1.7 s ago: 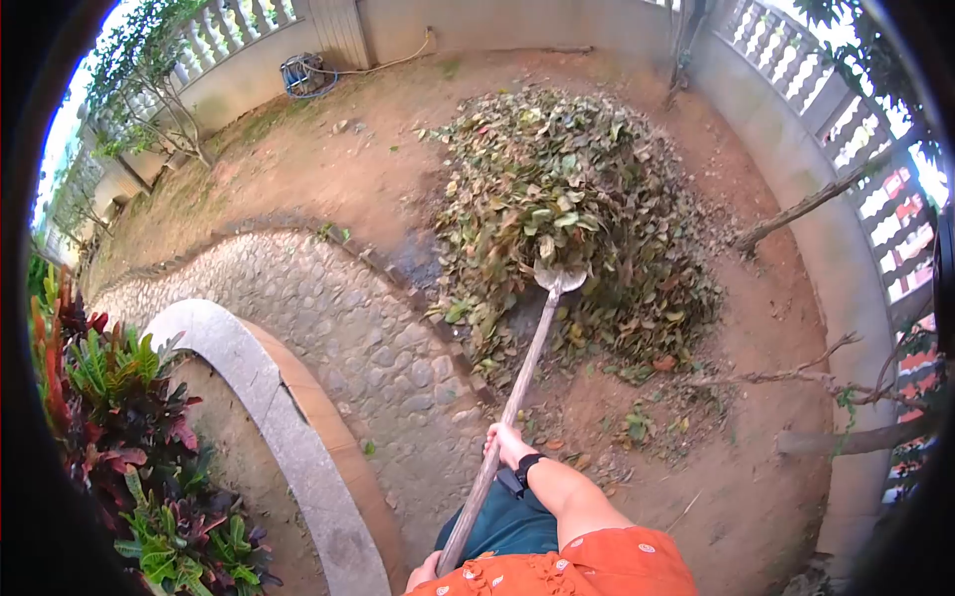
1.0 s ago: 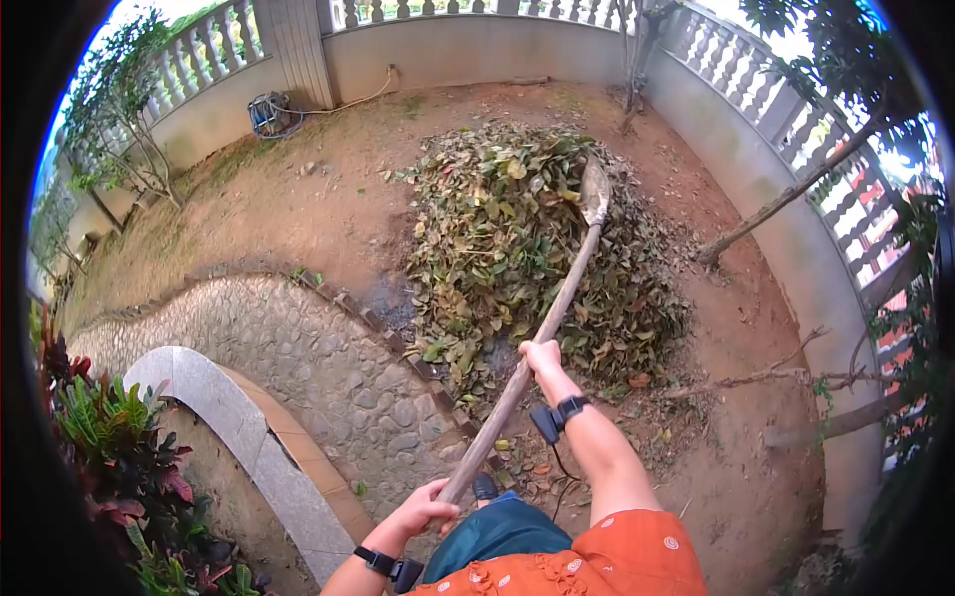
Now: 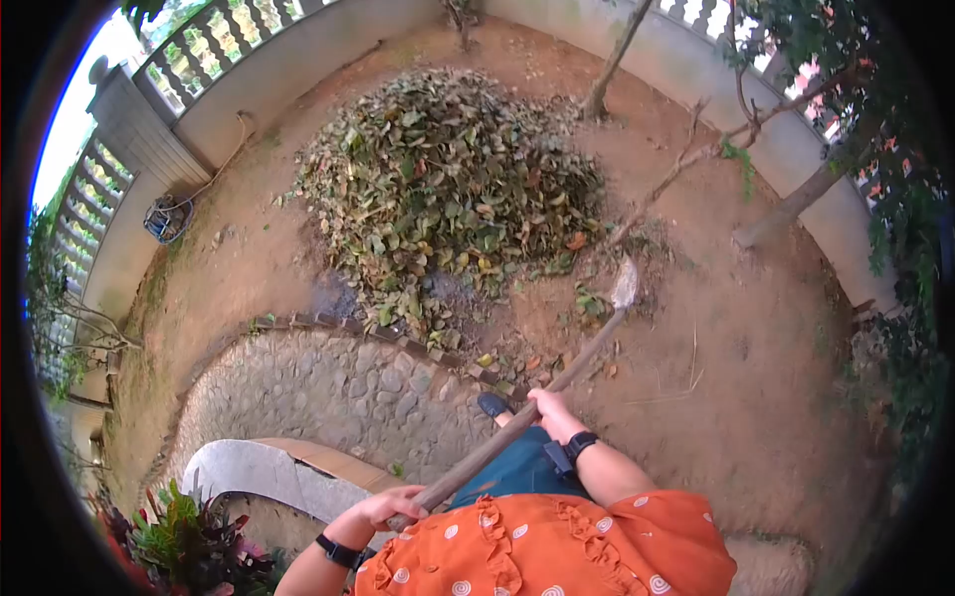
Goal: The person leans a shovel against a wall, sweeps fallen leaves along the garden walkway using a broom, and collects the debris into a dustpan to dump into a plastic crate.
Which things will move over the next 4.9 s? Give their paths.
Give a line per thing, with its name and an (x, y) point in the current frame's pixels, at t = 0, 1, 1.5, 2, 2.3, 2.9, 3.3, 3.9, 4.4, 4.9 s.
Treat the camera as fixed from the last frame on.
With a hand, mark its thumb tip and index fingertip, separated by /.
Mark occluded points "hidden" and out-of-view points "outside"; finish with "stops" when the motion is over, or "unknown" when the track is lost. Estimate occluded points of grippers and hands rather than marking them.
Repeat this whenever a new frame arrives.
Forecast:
long wooden-handled shovel: (558, 384) (565, 363) (557, 343) (492, 313) (455, 293) (368, 421) (297, 423) (198, 338) (164, 307) (148, 244)
left hand: (421, 504)/(435, 491) (430, 450)/(469, 454) (419, 436)/(449, 442) (332, 368)/(377, 380) (297, 415)/(337, 417) outside/(334, 586) outside/(305, 581) (158, 436)/(178, 434) (118, 353)/(135, 358) (99, 297)/(112, 300)
right hand: (528, 386)/(530, 392) (540, 367)/(544, 371) (542, 352)/(544, 363) (494, 326)/(498, 333) (456, 314)/(457, 323) (380, 430)/(382, 436) (316, 430)/(323, 434) (228, 345)/(232, 348) (191, 308)/(195, 313) (163, 257)/(165, 260)

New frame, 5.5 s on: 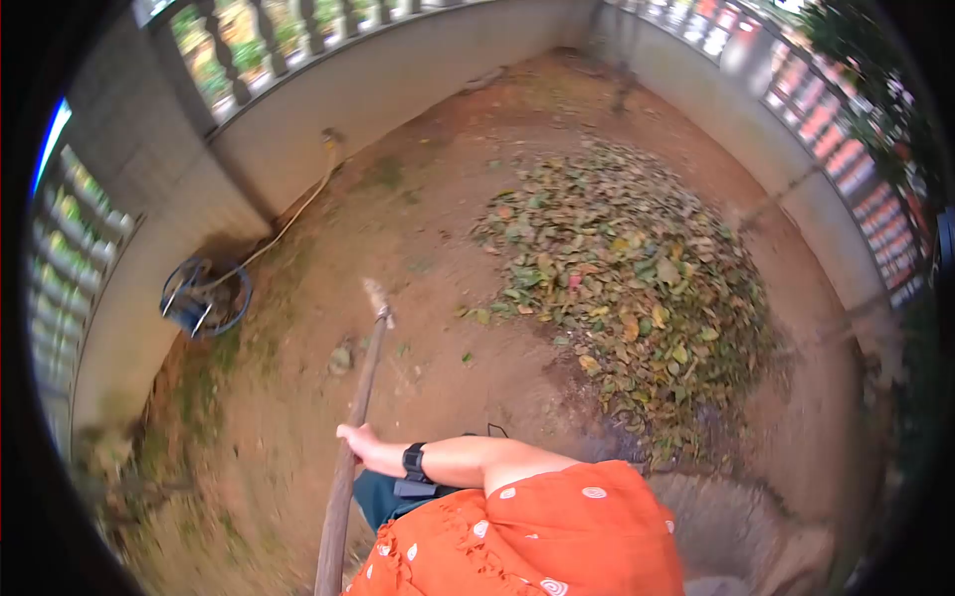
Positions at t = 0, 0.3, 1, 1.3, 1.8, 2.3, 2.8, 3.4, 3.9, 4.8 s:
long wooden-handled shovel: hidden hidden (210, 228) (151, 177) (179, 191) (196, 200) (205, 209) (194, 195) (202, 167) (237, 183)

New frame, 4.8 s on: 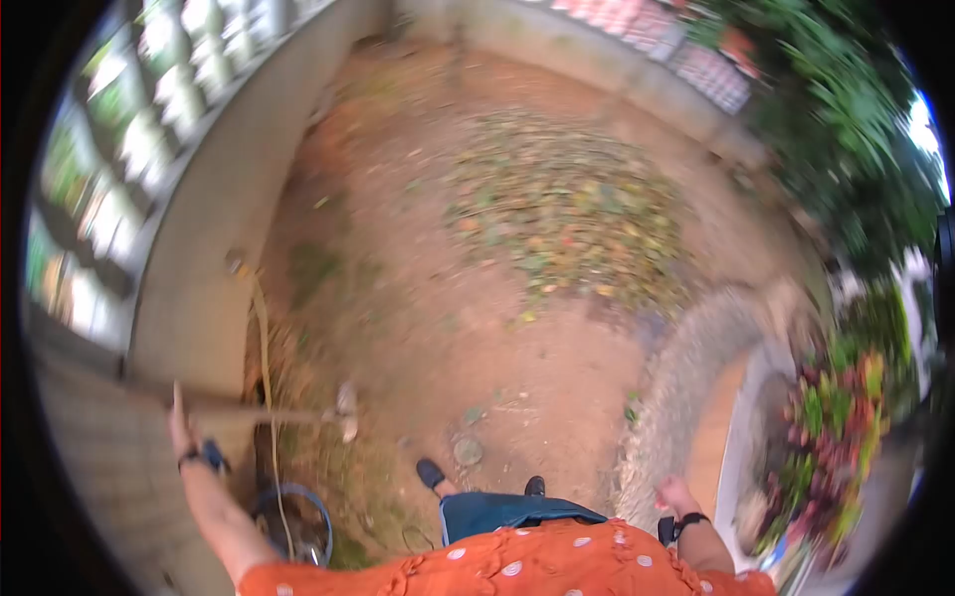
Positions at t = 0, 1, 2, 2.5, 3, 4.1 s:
left hand: (176, 387)/(183, 386) (640, 393)/(629, 393) (706, 448)/(706, 444) (728, 497)/(729, 498) (745, 544)/(744, 545) (754, 588)/(754, 589)
right hand: (658, 485)/(658, 488) (660, 551)/(655, 550) (588, 581)/(581, 582) outside outside outside

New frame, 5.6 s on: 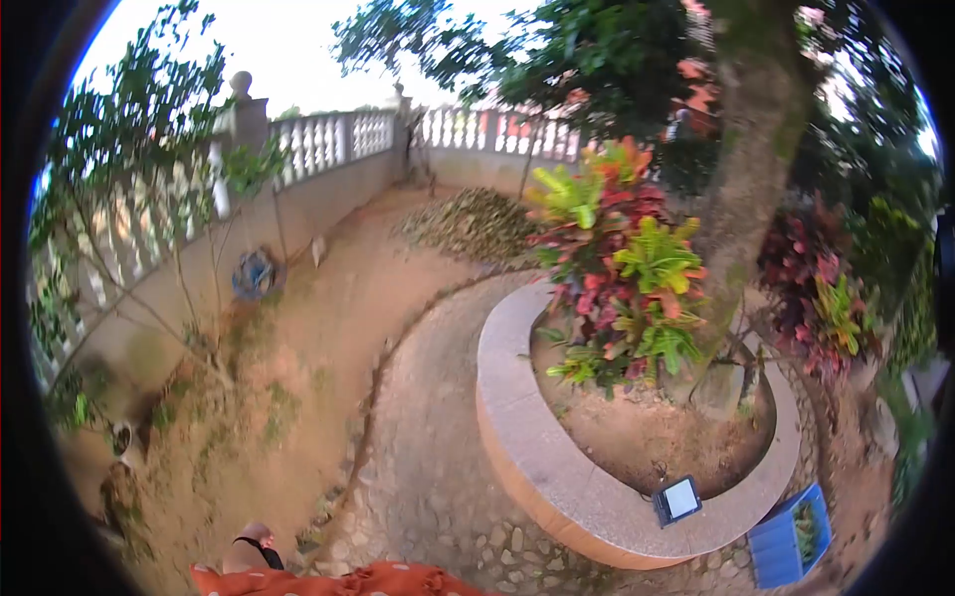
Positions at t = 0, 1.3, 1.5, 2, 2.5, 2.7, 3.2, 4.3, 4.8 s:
bamboo-handled straw broom with pink band: hidden (456, 250) (461, 239) (452, 221) (482, 197) (492, 195) (511, 195) stops

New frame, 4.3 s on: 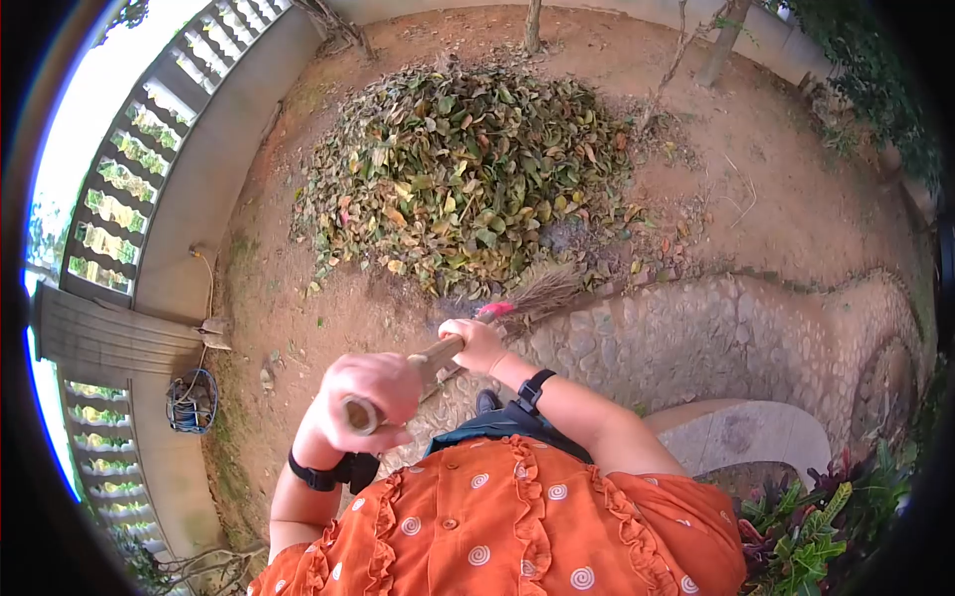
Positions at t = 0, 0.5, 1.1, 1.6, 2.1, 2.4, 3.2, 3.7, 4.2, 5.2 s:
bamboo-handled straw broom with pink band: (466, 337) (471, 311) (493, 279) (568, 278) (674, 209) (656, 197) (715, 180) (759, 127) (751, 186) (719, 168)
left hand: (410, 434)/(391, 418) (425, 486)/(404, 474) (450, 449)/(443, 441) (550, 351)/(549, 335) (696, 236)/(696, 218) (675, 228)/(675, 208) (730, 169)/(731, 155) (811, 139)/(808, 123) (755, 164)/(748, 154) (753, 170)/(749, 156)
right hand: (446, 340)/(443, 332) (441, 320)/(452, 311) (470, 293)/(477, 288) (541, 288)/(542, 285) (626, 236)/(628, 233) (617, 223)/(616, 221) (673, 202)/(673, 201) (713, 154)/(713, 150) (722, 204)/(721, 202) (684, 200)/(681, 194)

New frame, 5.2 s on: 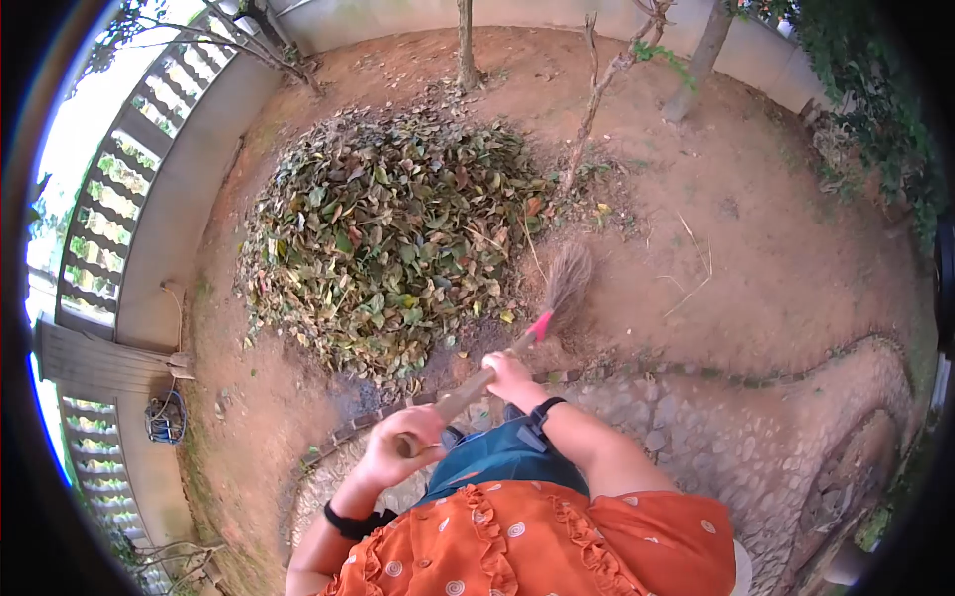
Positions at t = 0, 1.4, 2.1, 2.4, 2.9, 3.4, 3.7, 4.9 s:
bamboo-handled straw broom with pink band: (500, 364) (753, 345) (668, 272) (613, 291) (627, 319) (741, 323) (799, 313) (843, 157)
left hand: (440, 449)/(425, 437) (758, 398)/(767, 380) (692, 329)/(685, 322) (663, 394)/(653, 384) (624, 385)/(611, 374) (836, 414)/(836, 397) (853, 365)/(853, 345) (870, 152)/(870, 145)
right hand: (484, 370)/(483, 361) (712, 344)/(712, 339) (621, 292)/(621, 288) (561, 319)/(553, 311) (595, 331)/(595, 324) (655, 335)/(653, 324) (732, 313)/(731, 306) (813, 163)/(811, 160)

